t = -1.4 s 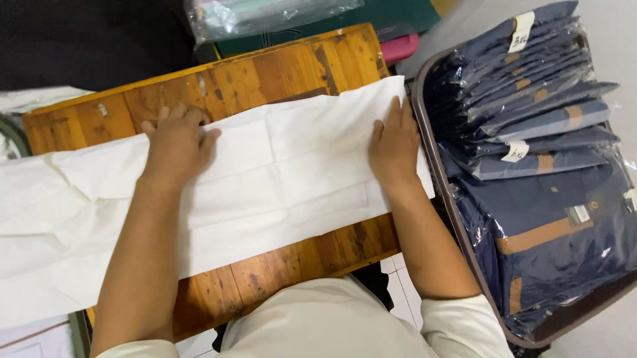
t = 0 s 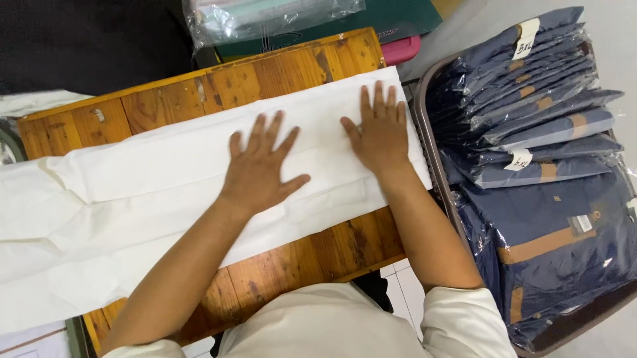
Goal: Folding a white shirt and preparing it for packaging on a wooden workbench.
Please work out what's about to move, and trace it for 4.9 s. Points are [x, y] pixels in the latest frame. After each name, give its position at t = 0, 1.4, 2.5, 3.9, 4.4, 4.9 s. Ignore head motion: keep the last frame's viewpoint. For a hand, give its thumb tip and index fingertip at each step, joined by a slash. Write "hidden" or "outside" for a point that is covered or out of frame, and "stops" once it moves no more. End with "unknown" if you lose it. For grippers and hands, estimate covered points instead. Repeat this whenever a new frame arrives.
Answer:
white shirt with dark stripes and hang tag: [199, 194] [224, 190] [201, 195] [162, 213] [167, 210] [165, 206]
left hand: [311, 178]/[297, 132] [403, 196]/[413, 169] [386, 154]/[368, 144] [327, 179]/[315, 165] [320, 195]/[290, 166] [323, 140]/[315, 111]
right hand: [342, 117]/[365, 90] [416, 198]/[422, 179] [416, 186]/[417, 161] [326, 170]/[329, 138] [313, 177]/[315, 145] [305, 196]/[312, 154]

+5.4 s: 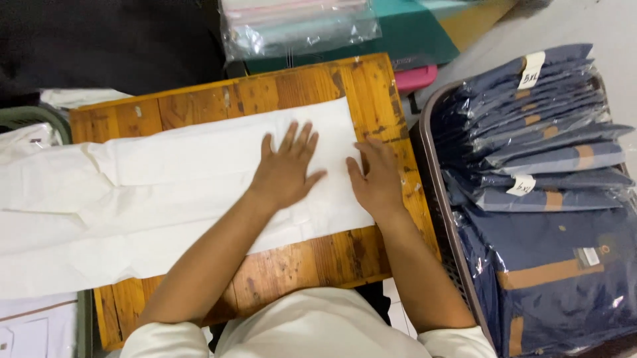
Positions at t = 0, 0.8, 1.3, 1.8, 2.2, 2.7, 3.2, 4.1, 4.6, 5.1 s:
white shirt with dark stripes and hang tag: [174, 197] [184, 197] [163, 203] [151, 206] [154, 204] [148, 203] [147, 206] [223, 193] [278, 180] [260, 187]
left hand: [326, 171]/[316, 137] [342, 197]/[319, 160] [326, 180]/[326, 165] [301, 167]/[307, 153] [285, 168]/[285, 163] [252, 171]/[249, 157] [226, 187]/[225, 179] [341, 194]/[329, 158] [402, 180]/[387, 141] [274, 182]/[276, 161]
right hand: [349, 161]/[355, 146] [376, 154]/[384, 153] [335, 165]/[346, 153] [309, 171]/[317, 162] [326, 159]/[332, 154] [328, 159]/[333, 153] [291, 178]/[308, 158] [373, 157]/[380, 152] [434, 148]/[439, 151] [389, 154]/[396, 147]

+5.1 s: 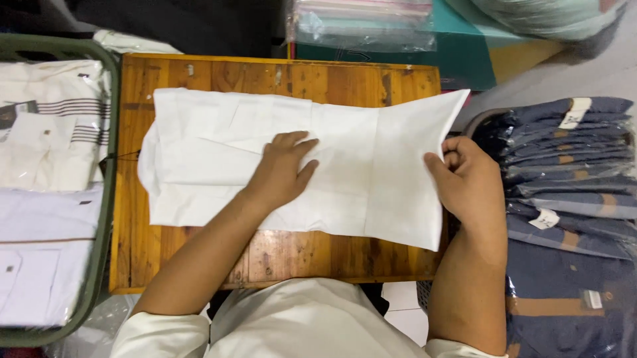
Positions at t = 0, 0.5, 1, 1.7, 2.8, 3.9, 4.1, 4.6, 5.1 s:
white shirt with dark stripes and hang tag: [299, 164] [262, 161] [253, 160] [257, 162] [256, 162] [269, 161] [257, 165] [318, 160] [316, 162]
left hand: [312, 163]/[317, 144] [329, 142]/[332, 151] [276, 149]/[274, 130] [327, 158]/[315, 132] [309, 181]/[297, 149] [96, 164]/[97, 156] [109, 155]/[111, 150] [196, 174]/[206, 151] [327, 158]/[337, 143]
right hand: [433, 159]/[440, 154] [315, 157]/[329, 147] [358, 157]/[373, 147] [366, 150]/[387, 130] [347, 157]/[364, 154] [336, 158]/[354, 148] [336, 162]/[352, 150] [406, 157]/[418, 142] [368, 153]/[398, 97]

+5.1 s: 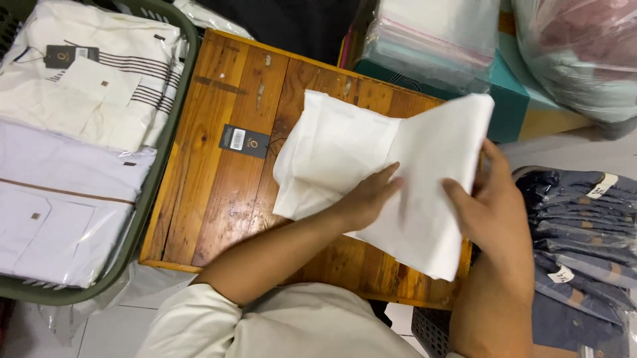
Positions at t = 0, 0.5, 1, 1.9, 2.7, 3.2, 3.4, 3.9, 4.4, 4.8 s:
white shirt with dark stripes and hang tag: [383, 179] [339, 161] [341, 166] [331, 171] [335, 161] [333, 165] [334, 170] [332, 171] [331, 176] [333, 179]
left hand: [400, 178]/[396, 164] [309, 168]/[305, 146] [312, 183]/[296, 166] [308, 181]/[298, 152] [285, 128]/[294, 141] [281, 184]/[268, 178] [275, 176]/[274, 184] [255, 148]/[267, 148] [264, 171]/[269, 168] [261, 154]/[281, 168]
right hand: [448, 183]/[483, 139] [367, 154]/[398, 134] [392, 163]/[408, 146] [345, 175]/[385, 148] [332, 219]/[305, 191] [372, 198]/[396, 183] [389, 194]/[393, 192] [369, 189]/[392, 169] [378, 193]/[404, 186] [294, 237]/[299, 228]

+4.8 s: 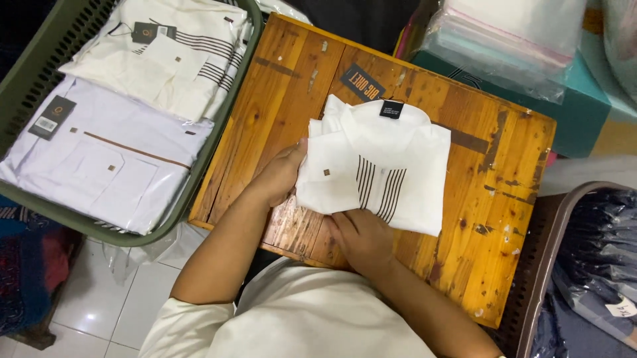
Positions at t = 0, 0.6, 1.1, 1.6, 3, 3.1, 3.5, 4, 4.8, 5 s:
white shirt with dark stripes and hang tag: [375, 167] [373, 166] [367, 163] [367, 163] [363, 180] [363, 179] [363, 186] [365, 188] [382, 142] [382, 142]
left hand: [308, 134]/[324, 151] [300, 204]/[300, 154] [298, 219]/[288, 170] [300, 200]/[304, 195] [302, 162]/[298, 173] [304, 136]/[304, 142] [302, 143]/[297, 146] [324, 161]/[305, 145] [324, 111]/[317, 103] [316, 166]/[304, 168]
right hand: [329, 220]/[335, 211] [308, 178]/[329, 164] [307, 148]/[306, 148] [324, 151]/[325, 142] [427, 178]/[425, 183] [428, 164]/[431, 172] [433, 171]/[434, 176] [419, 158]/[426, 167] [448, 145]/[475, 129] [426, 184]/[439, 185]

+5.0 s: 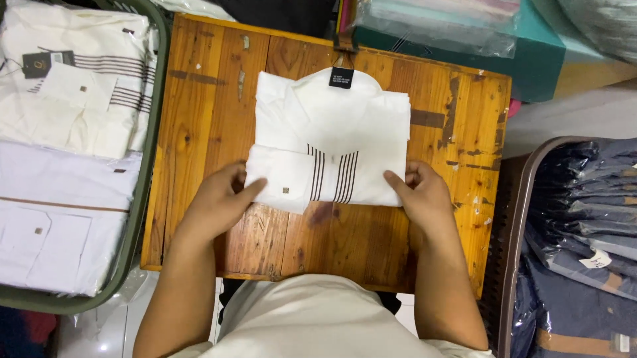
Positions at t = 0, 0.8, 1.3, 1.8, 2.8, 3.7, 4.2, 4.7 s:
white shirt with dark stripes and hang tag: [331, 141] [334, 150] [334, 146] [330, 144] [303, 134] [313, 133] [314, 131] [320, 131]
left hand: [264, 184]/[252, 187] [277, 178]/[270, 176] [276, 154]/[271, 152] [293, 162]/[279, 147] [253, 152]/[225, 142] [282, 129]/[269, 125] [361, 185]/[358, 141] [318, 149]/[312, 131]
right hand: [386, 176]/[401, 171] [384, 178]/[396, 178] [327, 199]/[356, 163] [331, 186]/[353, 149] [300, 189]/[319, 150] [316, 147]/[338, 115] [334, 130]/[342, 155] [358, 128]/[353, 154]

